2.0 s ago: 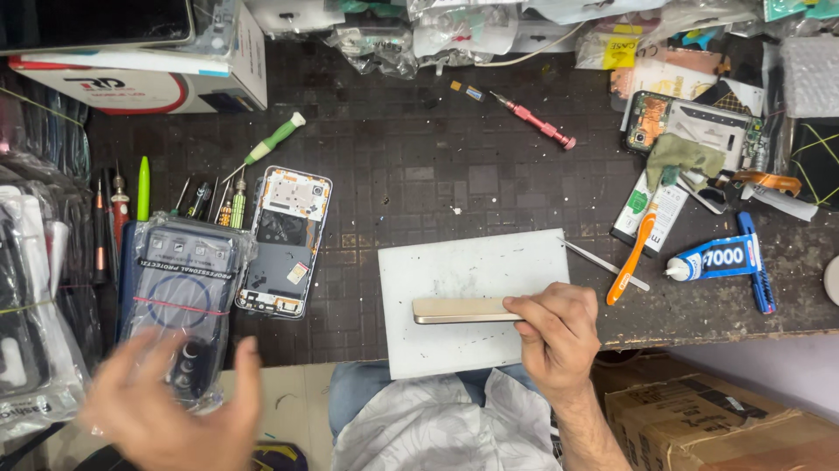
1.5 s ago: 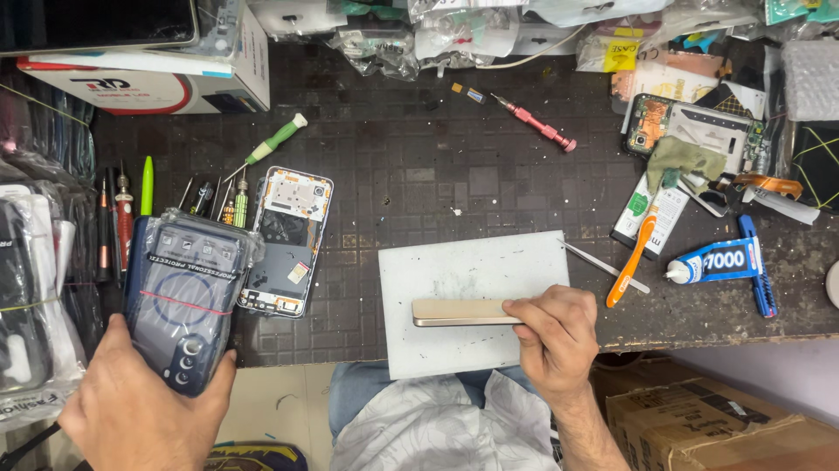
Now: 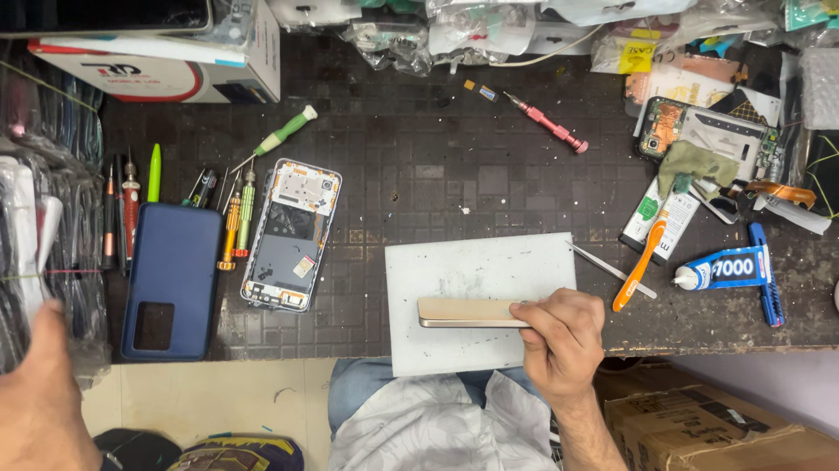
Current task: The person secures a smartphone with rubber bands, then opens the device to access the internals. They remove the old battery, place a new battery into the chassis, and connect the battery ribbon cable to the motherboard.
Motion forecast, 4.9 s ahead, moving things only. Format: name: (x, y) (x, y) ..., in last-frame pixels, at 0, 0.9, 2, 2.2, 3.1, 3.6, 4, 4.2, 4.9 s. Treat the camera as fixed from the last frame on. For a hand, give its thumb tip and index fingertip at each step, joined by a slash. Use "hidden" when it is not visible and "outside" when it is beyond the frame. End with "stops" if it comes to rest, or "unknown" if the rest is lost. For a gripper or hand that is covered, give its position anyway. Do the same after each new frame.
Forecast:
gold smartphone: (488, 313) (488, 313) (486, 312) (485, 308) (493, 306) (496, 304) stops
blue phone case: (172, 283) (167, 272) (116, 210) (138, 215) (180, 206) stops
olive green cloth: (695, 165) (695, 165) (695, 165) (695, 165) (695, 165) (695, 165) (695, 165) (695, 165) (714, 157)
left hand: (54, 330)/(52, 359) (186, 335)/(169, 337) (130, 311)/(120, 318) (152, 302)/(139, 303) (472, 323)/(466, 290) (470, 317)/(467, 296) stops
right hand: (512, 323)/(516, 307) (513, 324)/(516, 309) (513, 322)/(517, 306) (513, 319)/(517, 304) (514, 318)/(517, 299) (525, 321)/(534, 291) (667, 222)/(701, 196) (698, 181)/(751, 111) (700, 182)/(748, 96)

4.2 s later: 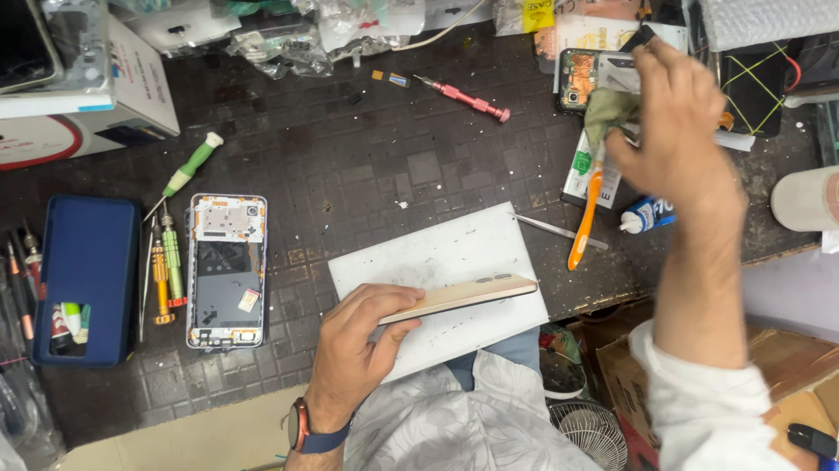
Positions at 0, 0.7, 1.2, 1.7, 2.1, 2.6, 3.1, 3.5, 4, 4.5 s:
gold smartphone: (451, 297) (449, 300) (449, 302) (455, 297) (454, 292) (448, 294) (460, 289) (461, 289) (459, 287) (469, 305)
opened phone with exposed circuit board: (616, 79) (618, 80) (617, 67) (616, 52) (617, 61) stops
olive green cloth: (610, 111) (624, 103) (762, 13) (624, 90) (616, 93) stops
left hand: (419, 318)/(411, 301) (419, 319)/(411, 303) (417, 322)/(409, 304) (421, 316)/(415, 298) (417, 315)/(415, 295) (421, 317)/(417, 301) (446, 315)/(442, 286) (451, 305)/(445, 288) (445, 301)/(441, 281) (433, 310)/(426, 288)
right hand: (613, 130)/(642, 52) (618, 130)/(640, 38) (728, 46)/(738, 31) (609, 103)/(646, 29) (559, 232)/(581, 165) (481, 305)/(487, 293) (479, 299)/(482, 282) (478, 303)/(479, 286) (477, 296)/(478, 275) (526, 307)/(538, 263)

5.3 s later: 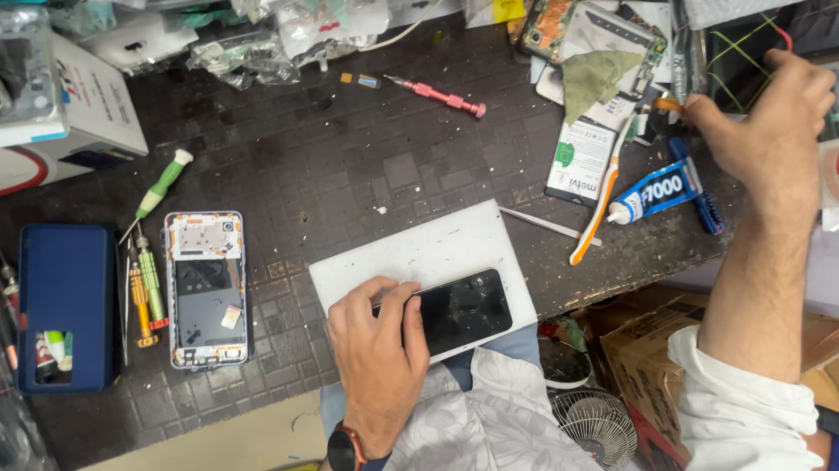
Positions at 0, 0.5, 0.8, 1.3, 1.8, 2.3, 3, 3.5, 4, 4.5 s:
gold smartphone: (443, 314) (449, 314) (452, 316) (453, 321) (466, 312) stops
black phone with exposed battery: (745, 63) (772, 75) (788, 83) (615, 219) (486, 292) (377, 334) (426, 358) (479, 336) (486, 346) (481, 400)
yellow rubber band: hidden hidden hidden hidden hidden (393, 334) (437, 363) (484, 321) (494, 322) (515, 331)
yellow rubber band: hidden hidden hidden hidden hidden (353, 310) (420, 325) hidden hidden hidden
left hand: (416, 305)/(414, 286) (416, 304)/(417, 288) (418, 304)/(419, 289) (419, 305)/(412, 289) (445, 358)/(381, 280) (296, 338)/(387, 272) (375, 328)/(456, 299) (470, 372)/(483, 319) (470, 377)/(493, 334) (461, 387)/(505, 398)
right hand: (702, 111)/(780, 64) outside/(829, 57) (820, 115)/(765, 114) (729, 284)/(588, 228) (503, 396)/(512, 270) (433, 432)/(432, 353) (484, 357)/(494, 349) (493, 328)/(502, 315) (511, 312)/(518, 306) (539, 325)/(543, 312)

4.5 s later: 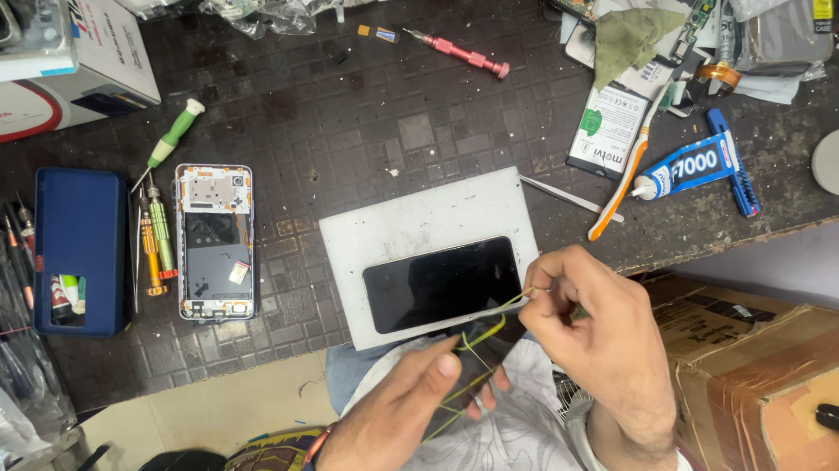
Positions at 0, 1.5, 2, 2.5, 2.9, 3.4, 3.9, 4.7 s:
black phone with exposed battery: (469, 366) (410, 318) (336, 290) (337, 288) (366, 288) (370, 296) (362, 304) (395, 390)
yellow rubber band: (514, 304) (516, 318) (549, 322) (591, 319) (524, 361) (517, 355) (510, 347) (497, 328)
yellow rubber band: hidden (407, 325) (333, 296) (347, 290) (381, 295) (388, 303) (384, 311) (427, 351)
left hand: (451, 353)/(499, 370) (386, 284)/(444, 271) (293, 277)/(333, 230) (304, 278)/(342, 230) (346, 284)/(377, 236) (368, 287)/(389, 240) (285, 331)/(375, 255) (379, 466)/(430, 315)
right hand: (540, 299)/(545, 286) (534, 309)/(552, 311) (554, 313)/(571, 313) (614, 305)/(619, 301) (539, 347)/(513, 315) (519, 311)/(498, 295) (461, 329)/(471, 303) (450, 314)/(464, 293)

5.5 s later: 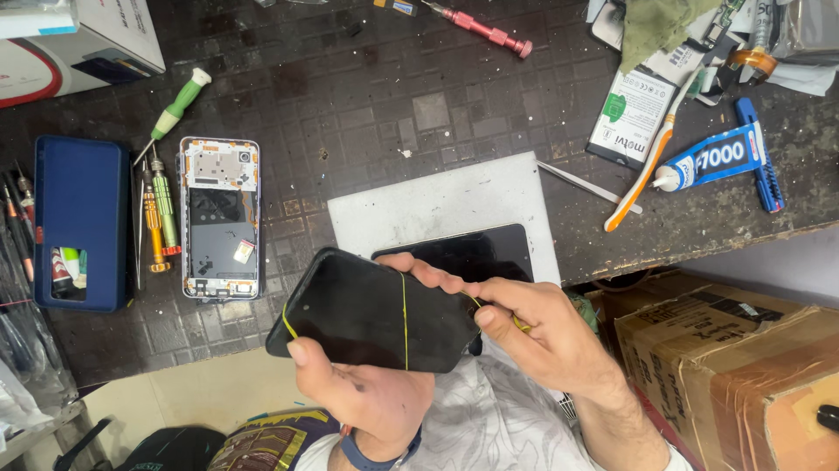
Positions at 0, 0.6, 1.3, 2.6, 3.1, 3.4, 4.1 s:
black phone with exposed battery: (375, 314) (383, 299) (380, 297) (417, 298) (429, 302) (445, 300) (450, 327)
yellow rubber band: (405, 321) (405, 312) (389, 306) (426, 303) (393, 252) (402, 253) (382, 270)
left hand: (289, 335)/(400, 265) (291, 300)/(408, 257) (287, 280)/(391, 248) (342, 273)/(412, 237) (357, 270)/(412, 260) (375, 273)/(383, 249) (341, 280)/(339, 266)
right hand: (480, 314)/(467, 298) (501, 308)/(481, 309) (503, 321)/(472, 320) (464, 326)/(483, 330) (477, 332)/(493, 331) (484, 334)/(511, 336) (499, 343)/(521, 346)

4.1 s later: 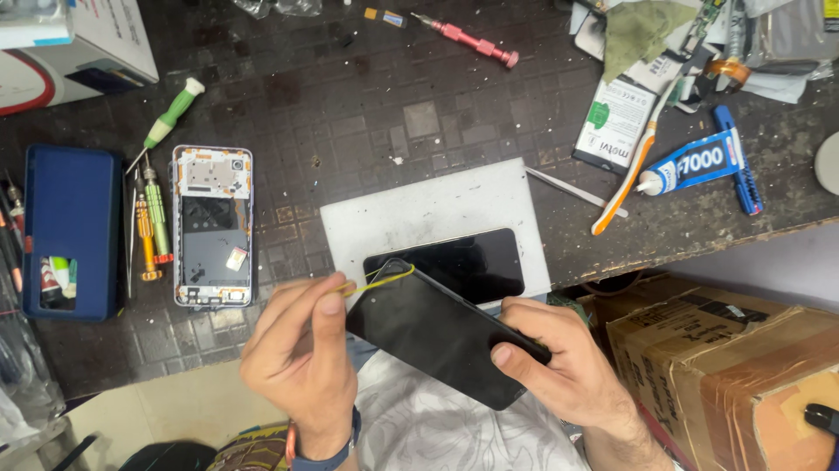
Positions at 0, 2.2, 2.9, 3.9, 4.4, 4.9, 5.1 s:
gold smartphone: (448, 268) (448, 268) (443, 283) (454, 321) (409, 334) (427, 345) (460, 365)
yellow rubber band: hidden hidden hidden hidden hidden (531, 279) (515, 298)
yellow rubber band: (378, 279) (356, 268) (378, 214) stops
left hand: (336, 289)/(334, 275) (342, 271)/(344, 266) (387, 279)/(353, 226) (421, 334)/(378, 298) (394, 330)/(409, 272) (396, 322)/(456, 261) (426, 322)/(501, 271)

